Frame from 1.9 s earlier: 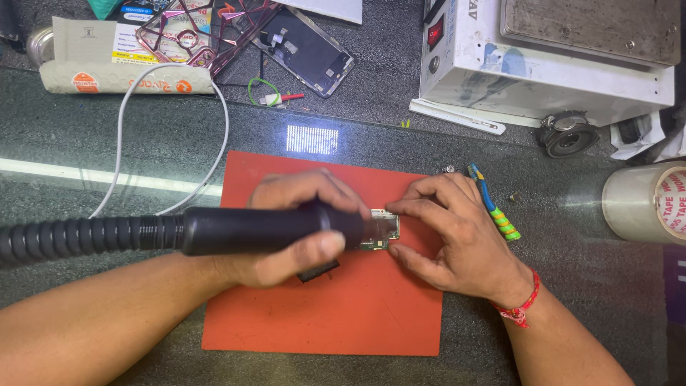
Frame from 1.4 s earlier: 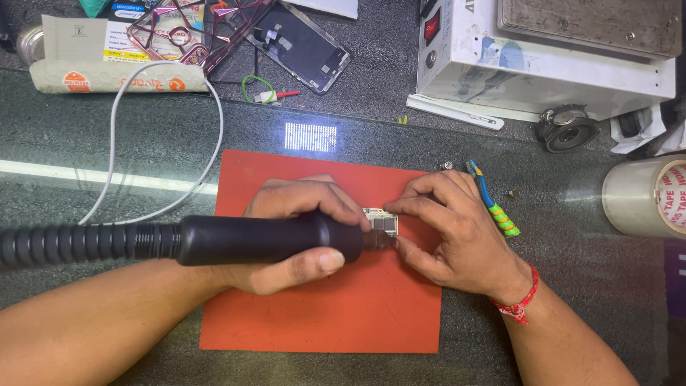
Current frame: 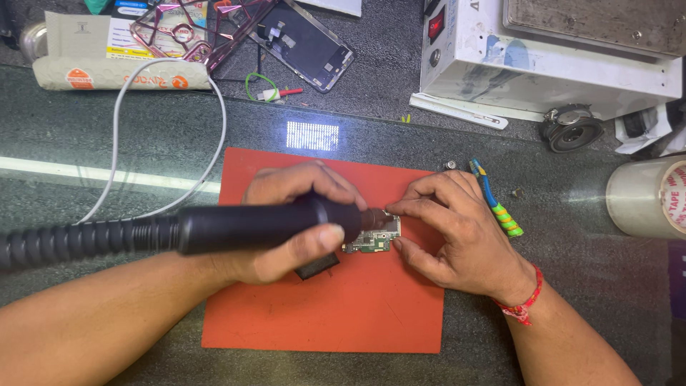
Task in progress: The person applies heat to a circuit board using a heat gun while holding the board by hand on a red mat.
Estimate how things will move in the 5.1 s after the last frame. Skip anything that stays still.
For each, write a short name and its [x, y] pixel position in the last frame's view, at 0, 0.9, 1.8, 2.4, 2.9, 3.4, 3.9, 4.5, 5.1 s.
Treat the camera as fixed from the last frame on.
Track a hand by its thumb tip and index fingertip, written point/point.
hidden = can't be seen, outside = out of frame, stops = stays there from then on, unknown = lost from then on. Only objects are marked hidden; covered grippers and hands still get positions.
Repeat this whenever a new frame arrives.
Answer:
black heat gun with hose: [274, 226] [278, 231] [275, 223] [281, 219] [277, 221] [277, 221] [276, 226] [292, 214] [297, 223]
small green circuit board: [373, 234] [377, 230] [372, 232] [371, 231] [370, 231] [369, 232] [370, 232] [372, 234] [387, 223]
left hand: [336, 238]/[341, 207] [334, 255]/[347, 219] [335, 242]/[343, 212] [336, 232]/[343, 203] [335, 233]/[341, 202] [335, 231]/[342, 204] [337, 238]/[343, 205] [341, 229]/[348, 210] [347, 242]/[352, 217]

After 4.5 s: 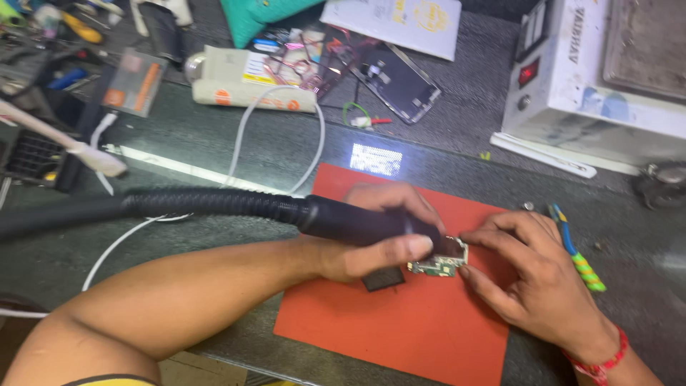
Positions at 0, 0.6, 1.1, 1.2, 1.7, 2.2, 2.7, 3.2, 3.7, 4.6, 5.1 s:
black heat gun with hose: [373, 228] [378, 237] [377, 225] [378, 240] [373, 231] [365, 224] [359, 226] [360, 234] [363, 244] [360, 234] [359, 238]
small green circuit board: [439, 261] [454, 253] [442, 257] [454, 255] [447, 257] [439, 260] [436, 259] [436, 260] [443, 260] [436, 263] [435, 261]
left hand: [418, 249]/[425, 233] [424, 261]/[429, 240] [424, 243]/[430, 226] [422, 272]/[430, 248] [425, 253]/[428, 239] [413, 235]/[420, 224] [413, 240]/[419, 221] [413, 252]/[418, 228] [415, 268]/[422, 239] [412, 253]/[418, 227] [413, 255]/[417, 228]

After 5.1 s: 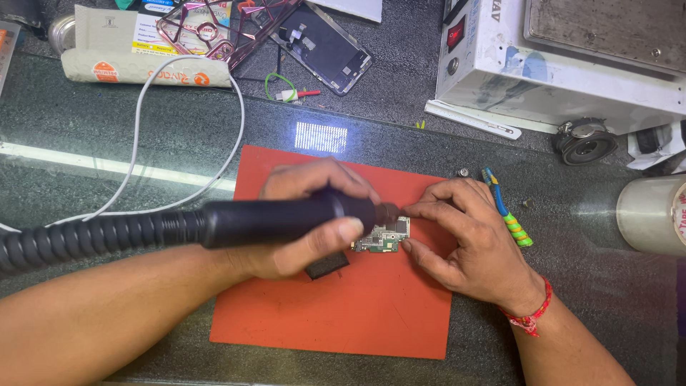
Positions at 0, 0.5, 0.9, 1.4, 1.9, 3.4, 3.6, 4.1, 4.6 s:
left hand: [352, 232]/[356, 202] [353, 248]/[361, 213] [346, 226]/[356, 206] [352, 225]/[358, 199] [361, 234]/[366, 209] [355, 230]/[361, 208] [345, 219]/[353, 198] [347, 217]/[356, 195] [349, 226]/[353, 199]

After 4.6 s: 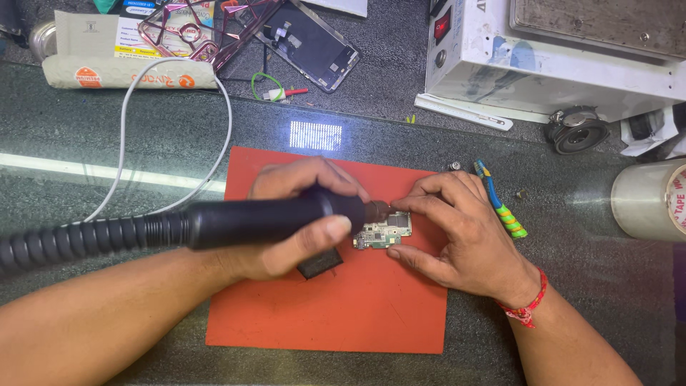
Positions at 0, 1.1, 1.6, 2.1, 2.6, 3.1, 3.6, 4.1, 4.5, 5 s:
black heat gun with hose: [281, 221] [276, 197] [289, 225] [295, 224] [292, 221] [294, 221] [294, 227] [296, 226] [298, 234] [300, 232]
small green circuit board: [382, 231] [407, 217] [398, 229] [397, 225] [400, 226] [397, 226] [395, 236] stops
left hand: [339, 229]/[343, 202] [332, 196]/[347, 181] [338, 221]/[352, 203] [346, 226]/[357, 199] [342, 221]/[353, 195] [345, 226]/[354, 199] [346, 234]/[358, 204] [350, 244]/[358, 212] [349, 255]/[362, 222] [351, 252]/[361, 220]
right hand: [394, 255]/[398, 208] [399, 374]/[380, 331] [402, 262]/[402, 201] [404, 252]/[407, 206] [407, 252]/[410, 206] [407, 253]/[410, 205] [406, 263]/[410, 215] stops

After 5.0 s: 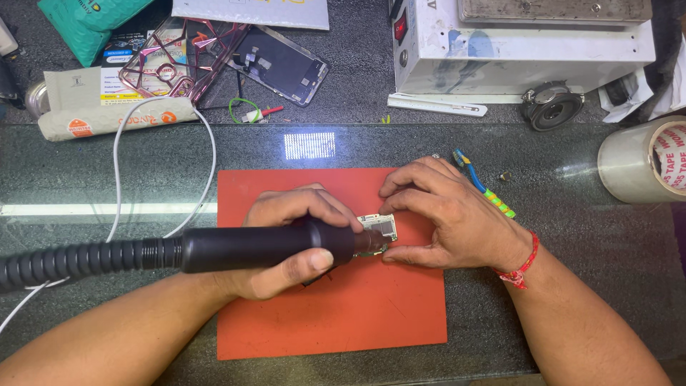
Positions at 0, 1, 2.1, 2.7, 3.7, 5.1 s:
black heat gun with hose: [274, 247] [267, 245] [265, 244] [260, 233] stops
left hand: [324, 259]/[335, 227] [317, 252]/[329, 221] [321, 256]/[330, 222] [315, 232]/[323, 202] [320, 247]/[322, 219] [318, 243]/[323, 215]

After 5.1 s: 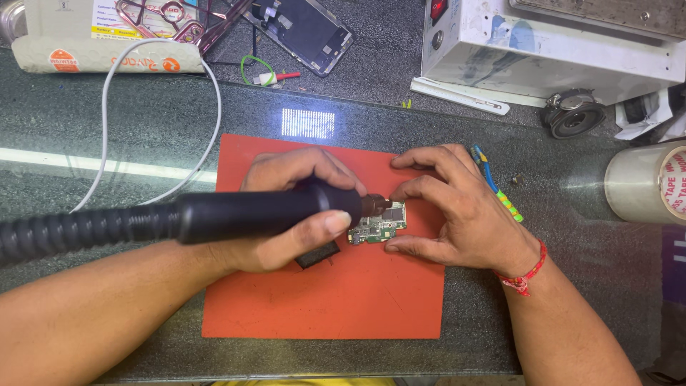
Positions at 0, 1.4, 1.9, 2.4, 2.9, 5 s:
black heat gun with hose: [275, 213] [275, 225] [277, 229] [276, 228] [273, 225] [293, 156]
small green circuit board: [377, 223] [382, 218] [381, 219] [381, 218] [381, 217] [346, 228]
left hand: [336, 228]/[341, 198] [338, 251]/[344, 218] [339, 247]/[343, 213] [338, 242]/[343, 207] [336, 234]/[343, 201] [336, 182]/[332, 173]

